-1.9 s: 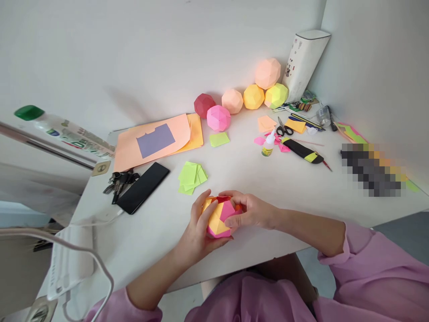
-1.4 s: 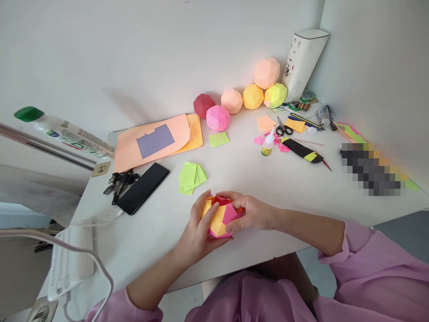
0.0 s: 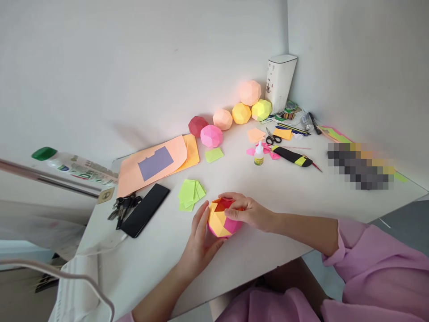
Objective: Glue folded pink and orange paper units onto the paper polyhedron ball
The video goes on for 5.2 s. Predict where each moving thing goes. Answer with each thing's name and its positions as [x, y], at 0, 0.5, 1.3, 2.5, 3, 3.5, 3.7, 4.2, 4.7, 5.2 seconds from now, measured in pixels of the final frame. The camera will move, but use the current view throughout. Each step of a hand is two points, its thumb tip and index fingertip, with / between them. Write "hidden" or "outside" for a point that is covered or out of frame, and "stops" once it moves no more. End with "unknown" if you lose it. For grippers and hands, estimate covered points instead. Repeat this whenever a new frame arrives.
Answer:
unfinished pink and orange paper polyhedron ball: [224, 217] [221, 211] [217, 234] [217, 234] [217, 234] [217, 234] [217, 235] [217, 232] [214, 226] [214, 219]
left hand: [220, 234]/[210, 207] [211, 230]/[204, 205] [219, 246]/[223, 253] [221, 248]/[224, 257] [221, 247]/[224, 257] [220, 248]/[224, 257] [220, 247]/[225, 259] [219, 245]/[225, 258] [217, 238]/[222, 240] [207, 234]/[198, 204]
right hand: [223, 211]/[223, 219] [223, 231]/[218, 213] [225, 247]/[227, 245] [223, 247]/[226, 248] [223, 247]/[227, 248] [223, 246]/[227, 248] [223, 248]/[226, 249] [222, 246]/[223, 246] [222, 238]/[221, 236] [223, 219]/[224, 222]

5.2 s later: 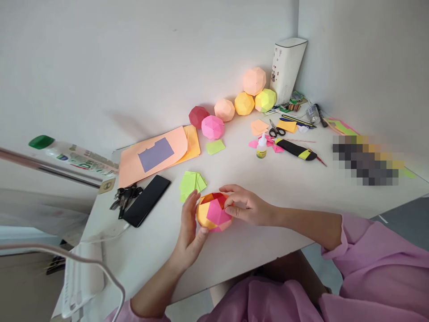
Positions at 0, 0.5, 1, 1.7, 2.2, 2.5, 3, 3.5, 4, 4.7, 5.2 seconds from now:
unfinished pink and orange paper polyhedron ball: [214, 211] [217, 212] [218, 212] [217, 208] [222, 213] [222, 214] [223, 217] [224, 217] [224, 215] stops
left hand: [207, 225]/[198, 195] [223, 228]/[204, 196] [222, 227]/[202, 199] [218, 225]/[201, 196] [223, 231]/[210, 201] [227, 234]/[212, 204] [227, 232]/[217, 209] [228, 232]/[220, 210] [227, 232]/[218, 206] [228, 230]/[210, 200] [228, 229]/[210, 200]
right hand: [224, 211]/[224, 214] [223, 232]/[220, 218] [224, 237]/[225, 224] [221, 215]/[221, 217] [222, 226]/[226, 223] [222, 233]/[221, 224] [222, 242]/[223, 232] [220, 235]/[223, 228] [221, 216]/[224, 220] [221, 231]/[222, 223] [221, 212]/[224, 217]

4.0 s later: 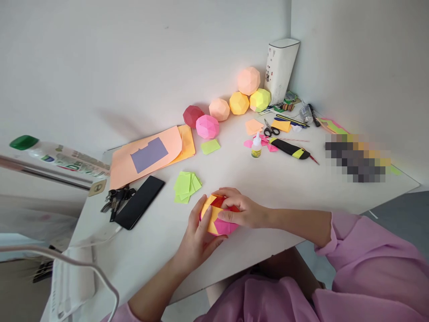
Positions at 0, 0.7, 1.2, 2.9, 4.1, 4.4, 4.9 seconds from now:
unfinished pink and orange paper polyhedron ball: [220, 215] [221, 213] [221, 213] [216, 211] [214, 199] stops
left hand: [223, 232]/[213, 206] [223, 230]/[205, 200] [223, 229]/[205, 200] [221, 231]/[198, 195] [209, 217]/[199, 192] stops
right hand: [216, 216]/[220, 220] [217, 231]/[218, 223] [217, 212]/[219, 217] [222, 210]/[217, 209] [221, 204]/[217, 204] [219, 210]/[222, 210] [223, 202]/[223, 204]

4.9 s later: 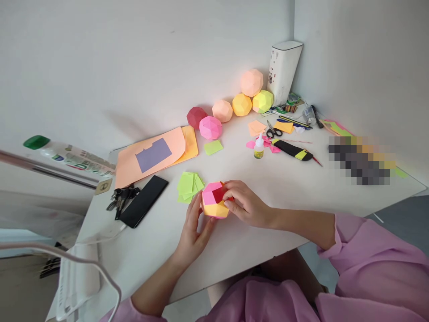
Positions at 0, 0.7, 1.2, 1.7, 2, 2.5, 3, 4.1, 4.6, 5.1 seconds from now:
unfinished pink and orange paper polyhedron ball: [217, 199] [221, 202] [219, 201] [224, 203] [225, 205] [221, 202] [220, 196] stops
left hand: [213, 217]/[203, 192] [216, 221]/[208, 197] [215, 219]/[204, 192] [214, 221]/[207, 194] [222, 229]/[207, 196] [217, 220]/[207, 193] [213, 214]/[205, 191] unknown
right hand: [225, 202]/[225, 204] [222, 212]/[228, 219] [232, 188]/[223, 193] [239, 181]/[232, 189] [238, 180]/[230, 183] [238, 172]/[224, 184] [239, 172]/[230, 179] [240, 167]/[236, 176] [251, 193]/[254, 200] [269, 218]/[270, 223]

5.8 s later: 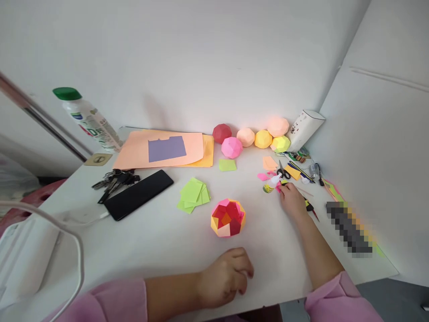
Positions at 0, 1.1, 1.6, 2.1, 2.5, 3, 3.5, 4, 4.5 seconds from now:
folded pink paper unit: [279, 188] [252, 249] [253, 256] [251, 253] [249, 252] stops
small glue bottle with yellow label: [271, 183] [271, 183] [271, 183] [271, 183] [271, 183] [271, 183] [271, 180] [287, 219] [274, 230]
left hand: [242, 283]/[247, 288] [252, 254]/[253, 269] [252, 254]/[244, 264] [252, 254]/[251, 265] [252, 256]/[247, 260] [253, 259]/[245, 263] [252, 259]/[250, 265] [251, 254]/[249, 266] [250, 251]/[249, 265]
right hand: [282, 192]/[277, 188] [259, 252]/[258, 249] [268, 274]/[257, 263] [258, 259]/[256, 257] [258, 260]/[257, 256] [265, 193]/[276, 181] [268, 192]/[271, 184] [310, 225]/[286, 208] [280, 248]/[270, 223]

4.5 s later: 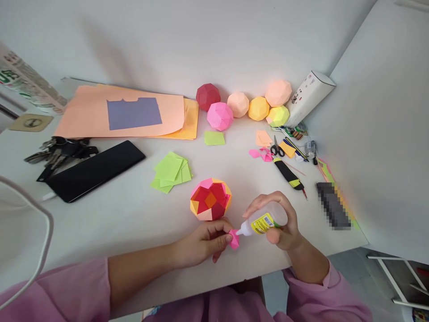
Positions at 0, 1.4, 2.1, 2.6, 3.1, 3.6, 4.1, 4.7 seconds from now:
small glue bottle with yellow label: [265, 220] [264, 225] [266, 231] [267, 234] [267, 227] stops
right hand: [271, 242]/[261, 209] [270, 252]/[257, 214] [275, 262]/[257, 222] [275, 267]/[257, 225] [273, 256]/[258, 218] stops

